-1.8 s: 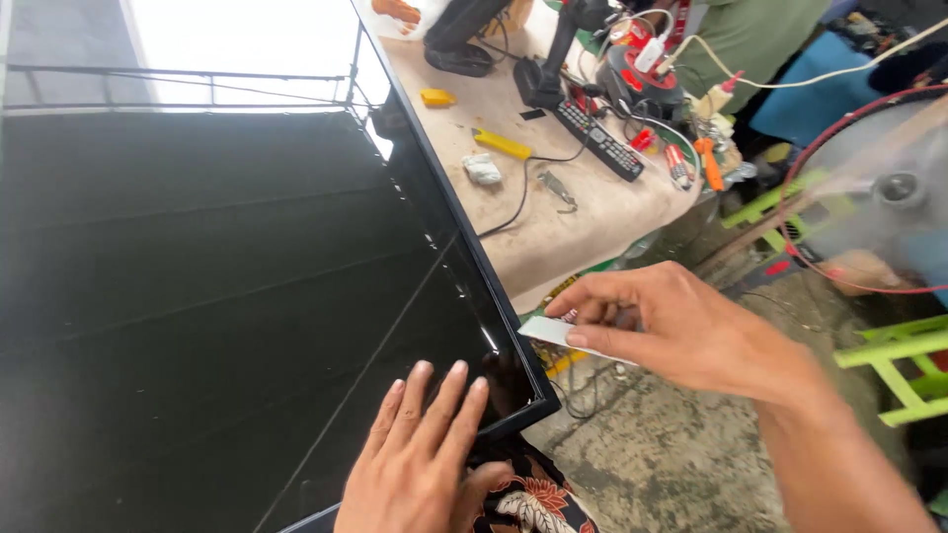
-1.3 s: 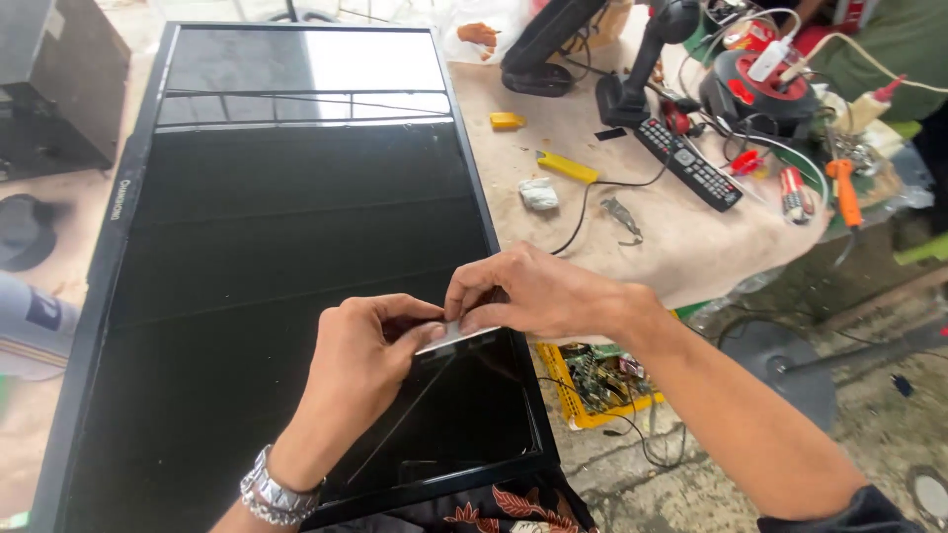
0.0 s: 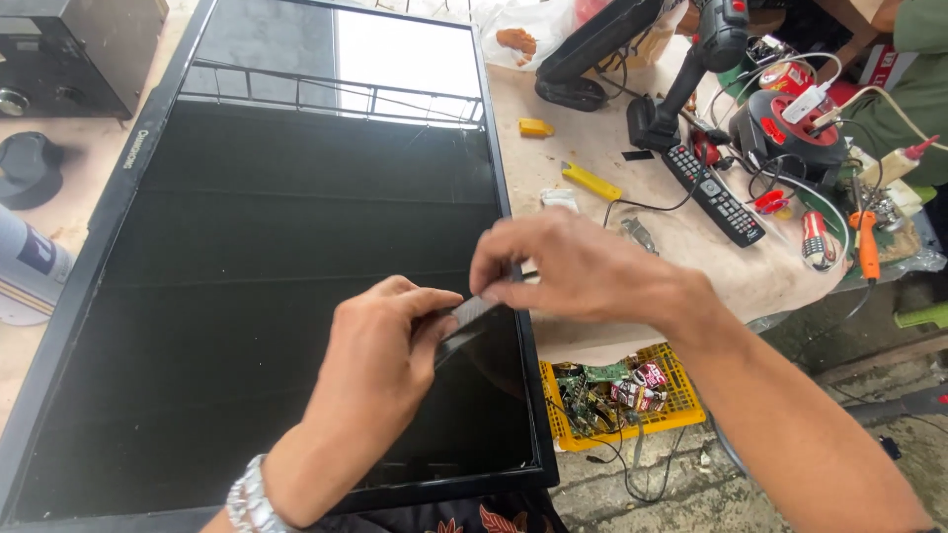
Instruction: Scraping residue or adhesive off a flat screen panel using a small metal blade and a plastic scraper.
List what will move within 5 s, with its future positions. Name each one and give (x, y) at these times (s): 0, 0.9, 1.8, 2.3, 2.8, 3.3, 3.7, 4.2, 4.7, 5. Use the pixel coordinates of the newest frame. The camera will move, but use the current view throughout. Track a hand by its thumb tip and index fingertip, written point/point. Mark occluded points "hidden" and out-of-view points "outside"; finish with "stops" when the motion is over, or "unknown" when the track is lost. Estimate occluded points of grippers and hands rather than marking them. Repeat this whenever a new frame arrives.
small metal blade: (471, 311) (454, 314) (467, 312) (470, 329) (471, 318) (478, 348) (473, 320) (477, 321) (482, 333) (483, 351)
left hand: (448, 326)/(465, 307) (428, 295)/(428, 278) (425, 303)/(446, 292) (427, 318)/(450, 310) (428, 314)/(451, 307) (432, 342)/(454, 334) (433, 322)/(449, 315) (438, 323)/(453, 316) (441, 336)/(457, 328) (440, 349)/(457, 343)
right hand: (488, 294)/(477, 295) (420, 318)/(441, 279) (494, 311)/(486, 308) (501, 328)/(494, 328) (501, 317)/(496, 318) (505, 341)/(503, 344) (499, 315)/(499, 313) (501, 309)/(502, 313) (502, 321)/(506, 327) (506, 339)/(509, 344)

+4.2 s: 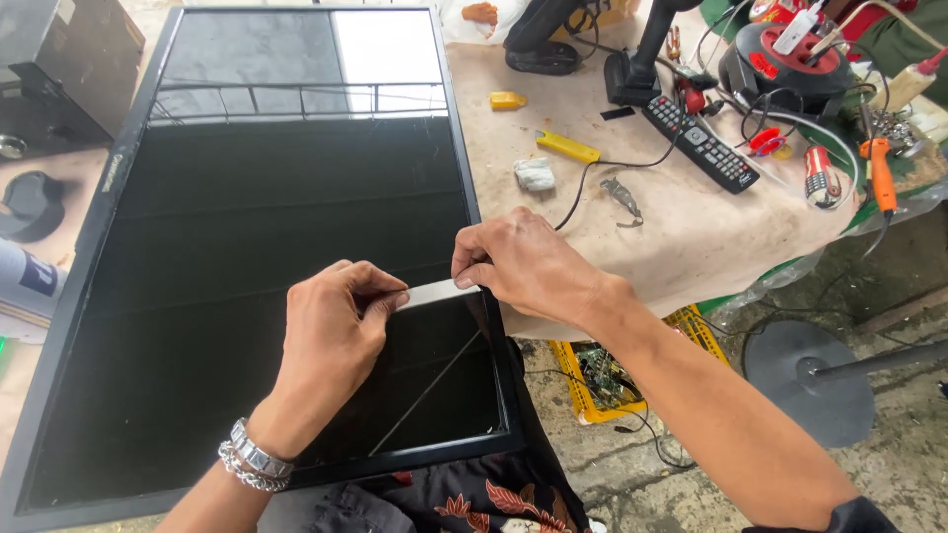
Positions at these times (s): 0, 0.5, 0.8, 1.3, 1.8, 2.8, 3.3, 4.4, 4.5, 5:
small metal blade: (436, 292) (440, 302) (442, 320) (446, 358) (452, 403) (417, 424) (398, 436) (427, 410) (430, 405) (436, 293)
left hand: (393, 297)/(409, 289) (397, 309)/(413, 301) (397, 322)/(415, 314) (400, 358)/(419, 354) (410, 397)/(424, 400) (274, 416)/(295, 395) (393, 425)/(401, 414) (379, 418)/(393, 418) (384, 411)/(395, 413) (396, 292)/(408, 284)
right hand: (460, 278)/(461, 282) (460, 289)/(465, 294) (464, 306)/(468, 311) (473, 347)/(473, 355) (482, 396)/(483, 401) unknown

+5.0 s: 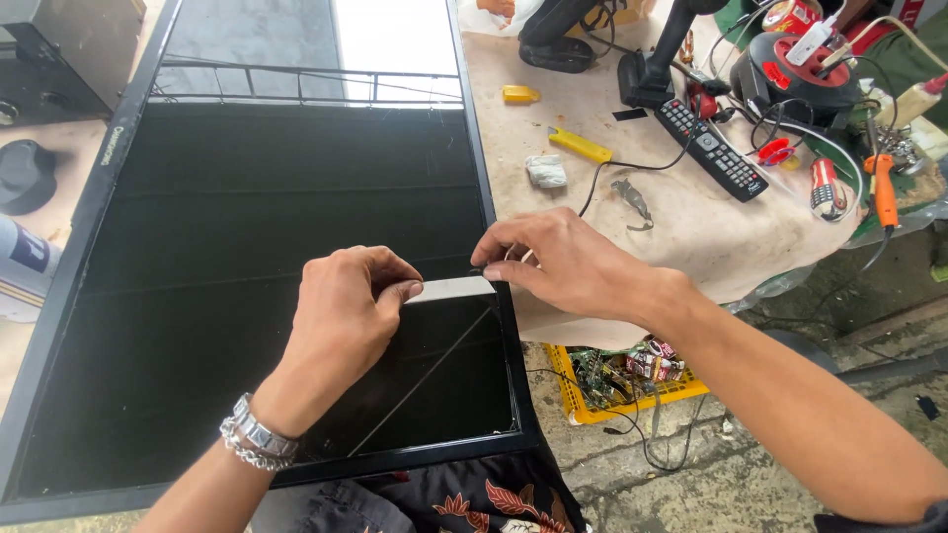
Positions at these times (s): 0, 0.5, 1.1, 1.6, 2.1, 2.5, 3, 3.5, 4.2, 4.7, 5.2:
small metal blade: (450, 287) (444, 276) (448, 292) (449, 302) (452, 341) (451, 258) (528, 293) (500, 345) (522, 350) (519, 347) (514, 350)
left hand: (409, 284)/(421, 277) (402, 273)/(419, 264) (408, 289)/(423, 285) (411, 299)/(423, 291) (411, 329)/(429, 328) (431, 295)/(435, 286) (532, 386)/(541, 366) (461, 477)/(433, 406) (468, 472)/(444, 401) (446, 403)/(454, 359) (488, 318)/(508, 315)
right hand: (483, 270)/(479, 272) (478, 261)/(477, 265) (483, 277)/(481, 280) (476, 294)/(471, 295) (484, 331)/(479, 336) (505, 299)/(511, 244) (538, 313)/(546, 298) (510, 373)/(505, 333) (531, 373)/(531, 334) (536, 364)/(526, 338) (529, 365)/(517, 336)

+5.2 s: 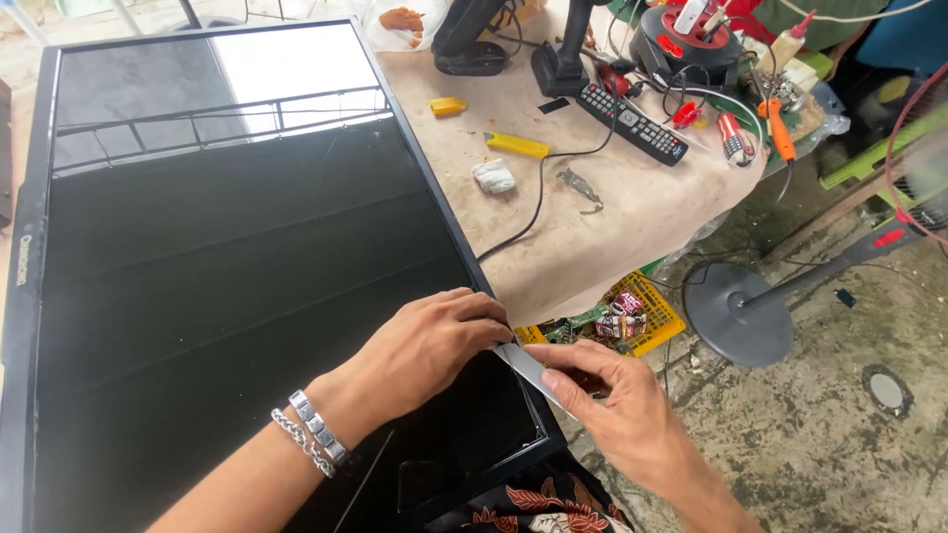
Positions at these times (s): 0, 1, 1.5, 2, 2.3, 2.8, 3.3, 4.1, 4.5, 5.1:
small metal blade: (524, 366) (561, 352) (587, 368) (570, 331) (582, 314) (512, 279) (441, 281) (450, 304) (452, 309) (459, 323)
left hand: (494, 343)/(510, 335) (497, 403)/(506, 390) (537, 410)/(548, 416) (526, 436)/(513, 359) (555, 425)/(517, 354) (527, 356)/(517, 289) (415, 284)/(417, 272) (416, 316)/(432, 299) (416, 322)/(435, 304) (420, 332)/(442, 315)
right hand: (543, 377)/(522, 351) (583, 371)/(567, 333) (611, 383)/(591, 352) (587, 356)/(576, 332) (599, 346)/(583, 326) (522, 291)/(495, 268) (470, 278)/(453, 273) (469, 292)/(463, 301) (469, 298)/(464, 309) (473, 309)/(467, 321)

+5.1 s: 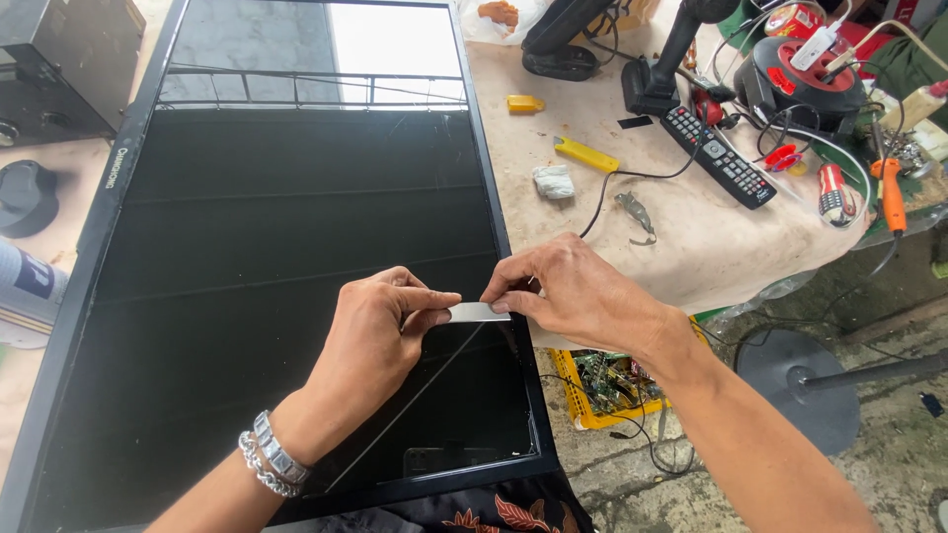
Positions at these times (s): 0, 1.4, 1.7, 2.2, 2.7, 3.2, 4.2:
small metal blade: (474, 312) (493, 408) (495, 427) (494, 435) (554, 406) (575, 424) (526, 431)
left hand: (435, 312)/(460, 301) (458, 411)/(478, 396) (457, 429)/(482, 413) (459, 435)/(480, 424) (567, 471)/(555, 476) (496, 480)/(502, 459) (491, 485)/(497, 457)
right hand: (491, 301)/(483, 312) (511, 400)/(504, 406) (514, 417)/(507, 425) (513, 414)/(499, 414) (596, 415)/(582, 390) (577, 450)/(586, 385) (543, 460)/(528, 411)

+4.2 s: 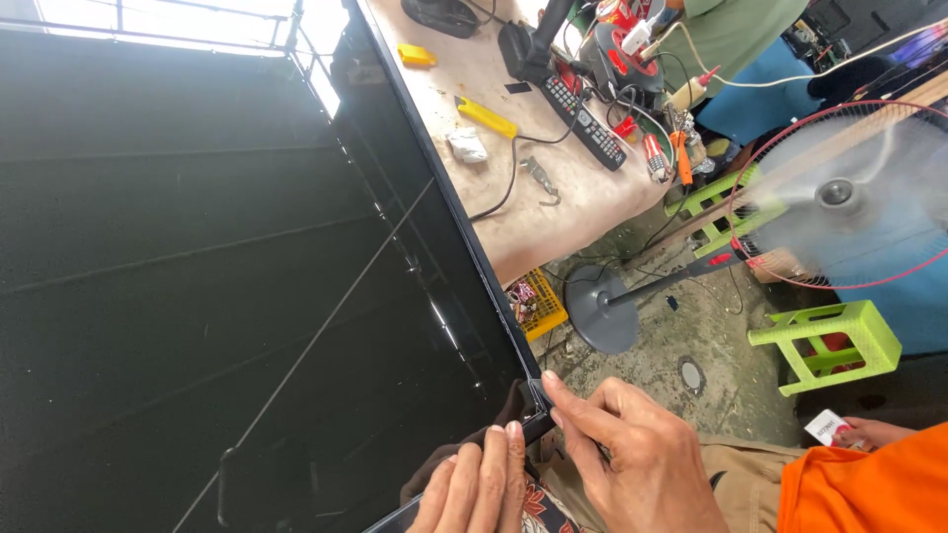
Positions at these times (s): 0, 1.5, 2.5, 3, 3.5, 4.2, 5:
small metal blade: (541, 395) (535, 392) (542, 400) (538, 396) (546, 406) (519, 390) (521, 385)
left hand: (514, 455)/(518, 428) (506, 457)/(513, 426) (506, 452)/(512, 425) (506, 456)/(513, 426) (509, 452)/(514, 425) (532, 411)/(499, 365) (578, 421)/(543, 352)
right hand: (562, 417)/(541, 376) (554, 420)/(536, 377) (559, 418)/(549, 381) (556, 420)/(542, 378) (564, 434)/(549, 394) (533, 391)/(544, 369) (528, 379)/(513, 378)

